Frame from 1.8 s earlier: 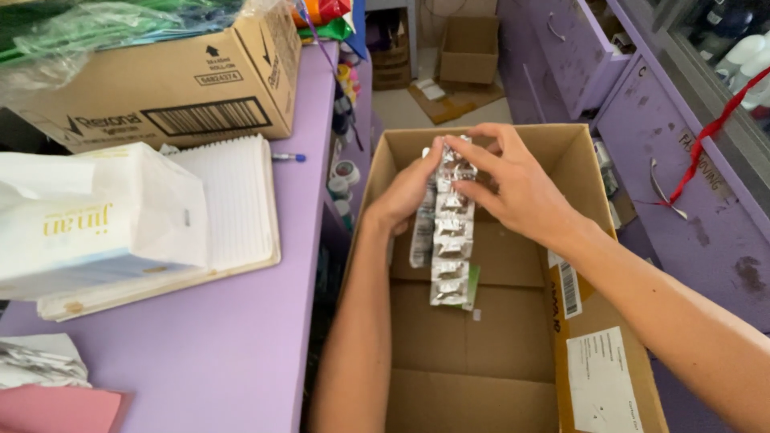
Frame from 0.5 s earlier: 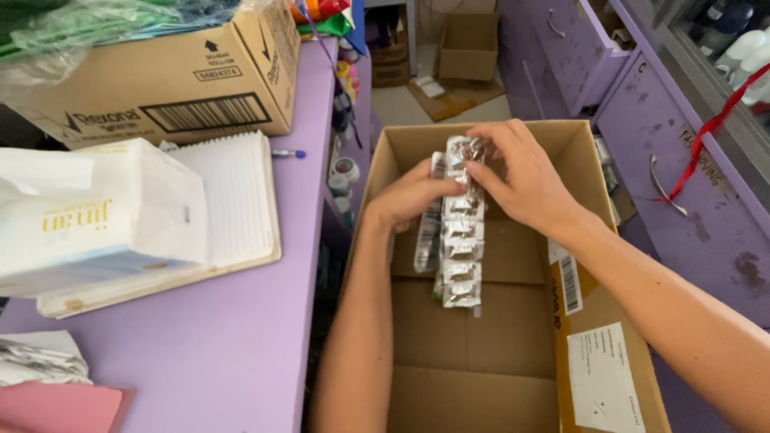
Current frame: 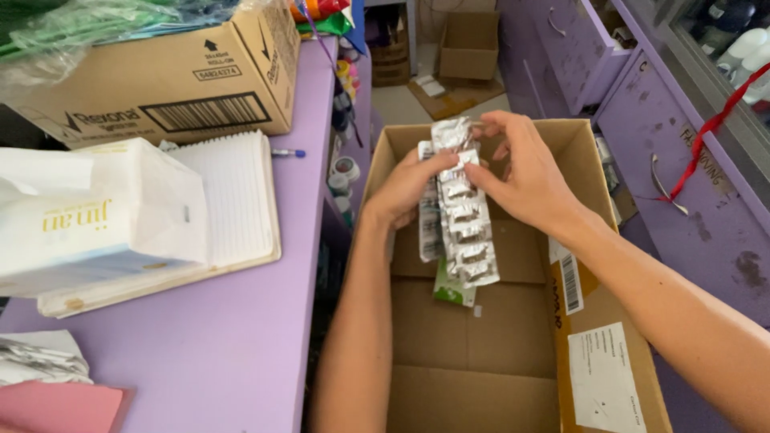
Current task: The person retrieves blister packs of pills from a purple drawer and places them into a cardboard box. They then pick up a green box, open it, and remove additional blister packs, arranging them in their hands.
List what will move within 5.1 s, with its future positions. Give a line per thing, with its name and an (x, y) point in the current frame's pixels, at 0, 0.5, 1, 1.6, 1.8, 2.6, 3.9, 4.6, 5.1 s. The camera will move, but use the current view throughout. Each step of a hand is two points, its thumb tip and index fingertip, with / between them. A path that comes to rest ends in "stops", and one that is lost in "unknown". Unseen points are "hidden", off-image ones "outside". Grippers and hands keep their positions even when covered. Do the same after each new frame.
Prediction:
bunch of foil blister packs: (458, 202) (460, 190) (456, 177) (457, 173) (454, 169) (481, 139) (491, 146) (479, 138) (472, 157)
left hand: (454, 156)/(464, 148) (447, 142)/(466, 120) (440, 131)/(457, 104) (440, 125)/(459, 97) (443, 124)/(462, 104) (468, 109)/(470, 103) (487, 95)/(483, 92) (480, 103)/(508, 105) (477, 126)/(489, 125)
right hand: (472, 170)/(486, 118) (468, 163)/(492, 132) (458, 178)/(471, 173) (460, 174)/(479, 156) (463, 173)/(483, 152) (492, 143)/(512, 131) (501, 128)/(531, 119) (477, 165)/(484, 133) (501, 131)/(524, 94)

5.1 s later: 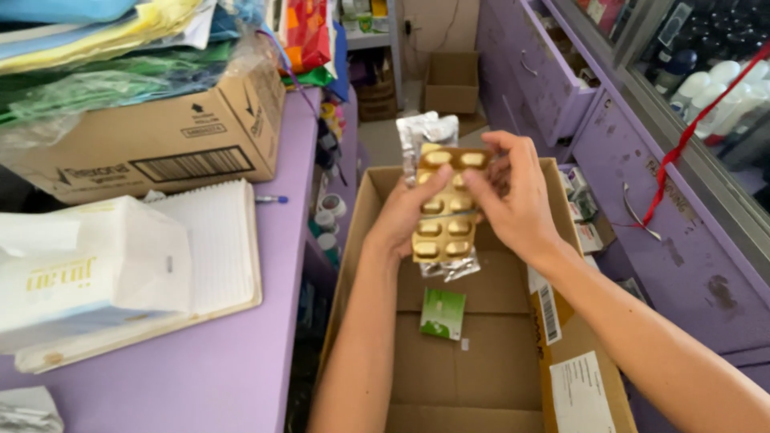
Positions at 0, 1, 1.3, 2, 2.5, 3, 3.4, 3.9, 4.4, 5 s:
bunch of foil blister packs: (444, 198) (444, 198) (446, 195) (458, 150) (474, 155) stops
left hand: (446, 170)/(458, 167) (428, 141)/(480, 163) (430, 140)/(480, 167) (464, 145)/(420, 119) (475, 154)/(429, 127) (477, 156)/(425, 133) stops
right hand: (467, 174)/(486, 141) (472, 170)/(487, 137) (480, 171)/(492, 156) (520, 145)/(485, 131) (509, 154)/(525, 114) (508, 154)/(528, 113) (507, 150)/(528, 111) stops

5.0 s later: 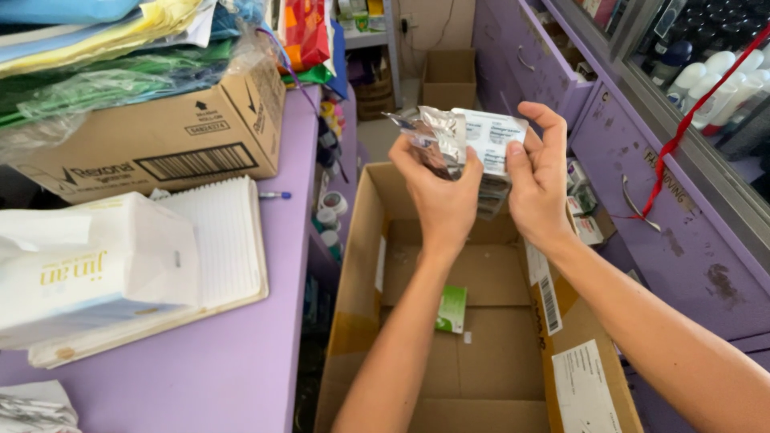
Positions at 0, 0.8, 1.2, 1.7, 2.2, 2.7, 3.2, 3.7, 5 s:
bunch of foil blister packs: (470, 148) (470, 147) (469, 148) (453, 152) (446, 157) (439, 163) (480, 168) (489, 147) (462, 157)
left hand: (473, 149)/(422, 127) (473, 147)/(422, 127) (473, 148)/(420, 128) (443, 131)/(393, 124) (410, 132)/(415, 108) (387, 125)/(440, 97) (462, 128)/(455, 112) (480, 141)/(454, 121) (448, 139)/(450, 120)
right hand: (511, 143)/(523, 108) (510, 143)/(523, 108) (510, 142)/(524, 107) (484, 161)/(499, 119) (496, 155)/(517, 117) (468, 205)/(497, 146) (500, 171)/(510, 138) (499, 162)/(526, 137) (455, 199)/(503, 133)

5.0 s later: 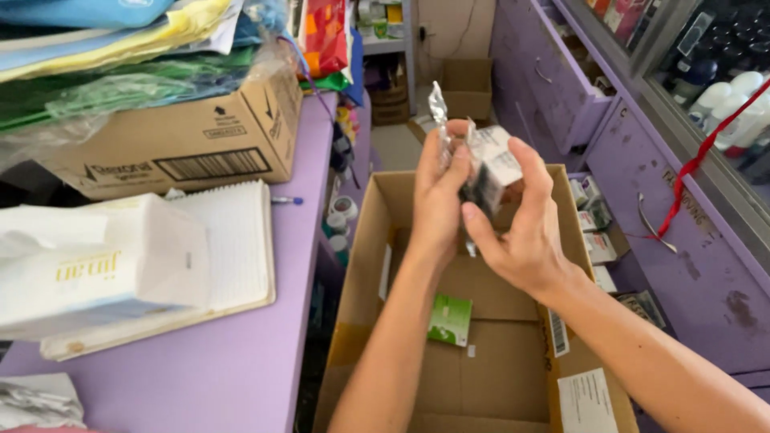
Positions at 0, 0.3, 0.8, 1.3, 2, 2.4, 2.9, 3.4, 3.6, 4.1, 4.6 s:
bunch of foil blister packs: (478, 166) (445, 181) (440, 184) (430, 190) (450, 197) (454, 197) (461, 195) (463, 178) (473, 170) (477, 176) (512, 176)
left hand: (463, 148)/(466, 130) (437, 168)/(445, 140) (402, 136)/(455, 162) (418, 149)/(445, 191) (423, 159)/(479, 178) (428, 173)/(482, 168) (437, 199)/(486, 175) (453, 141)/(452, 144) (478, 145)/(451, 145) (471, 143)/(438, 156) (493, 176)/(492, 169)
right hand: (469, 208)/(520, 144) (431, 246)/(472, 197) (418, 259)/(452, 228) (427, 289)/(438, 244) (463, 225)/(475, 175) (487, 220)/(480, 171) (517, 222)/(497, 168) (546, 198)/(535, 160) (495, 189)/(520, 143) (471, 193)/(514, 120) (538, 148)/(561, 124)

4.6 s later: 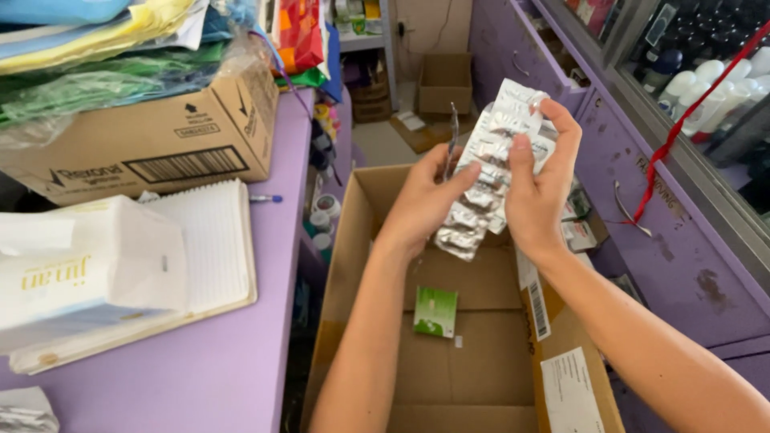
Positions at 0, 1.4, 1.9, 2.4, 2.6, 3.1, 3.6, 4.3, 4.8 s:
long silver foil pill strip: (454, 142) (437, 147) (449, 168) (443, 166) (378, 184) (396, 179) (454, 176) (403, 190) (402, 187)
left hand: (477, 167)/(476, 160) (432, 127)/(432, 131) (450, 132)/(449, 140) (431, 126)/(439, 129) (370, 143)/(386, 145) (396, 128)/(407, 148) (442, 127)/(450, 148) (365, 112)/(415, 156) (361, 110)/(417, 155)
right hand: (520, 137)/(542, 112) (494, 158)/(539, 105) stops

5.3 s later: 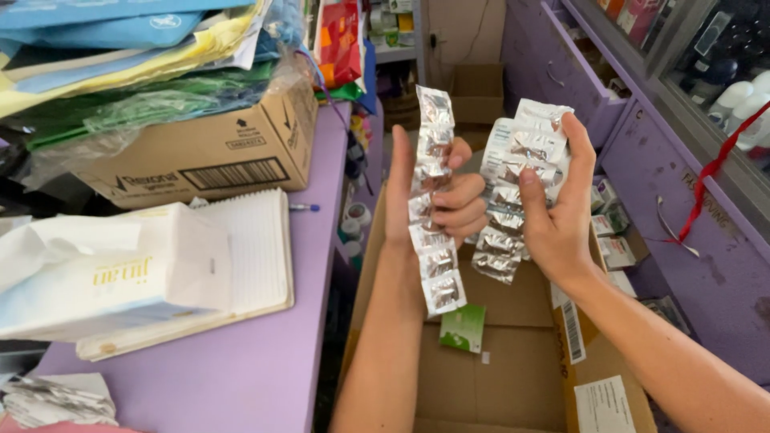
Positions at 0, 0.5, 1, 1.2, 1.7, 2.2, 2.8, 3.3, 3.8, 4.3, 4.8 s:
bunch of foil blister packs: (514, 188) (533, 184) (515, 193) (509, 198) (483, 200) (492, 192) (530, 164) (517, 158) (540, 162) (521, 176) (523, 161)
long silver foil pill strip: (433, 200) (490, 174) hidden hidden hidden hidden hidden hidden hidden hidden hidden
small green medicine box: (462, 327) (462, 327) (462, 327) (462, 327) (462, 327) (462, 327) (460, 243) (466, 312) (446, 278) (457, 283) (445, 278)
left hand: (397, 126)/(450, 169) (482, 137)/(479, 141) (504, 156)/(476, 137) (497, 162)/(490, 150) (459, 172)/(451, 162) (448, 333)/(456, 316) (434, 238)/(437, 232) (421, 243)/(440, 201) (478, 277)/(415, 220) (490, 281)/(429, 219) (489, 273)/(416, 214)
right hand: (524, 170)/(567, 118) (531, 170)/(571, 119) (534, 170)/(559, 126) (518, 172)/(545, 131) (476, 208)/(483, 183) (491, 200)/(519, 182) (525, 164)/(563, 134) (506, 173)/(547, 140) (523, 186)/(590, 150) (497, 202)/(554, 166) (552, 152)/(524, 161)

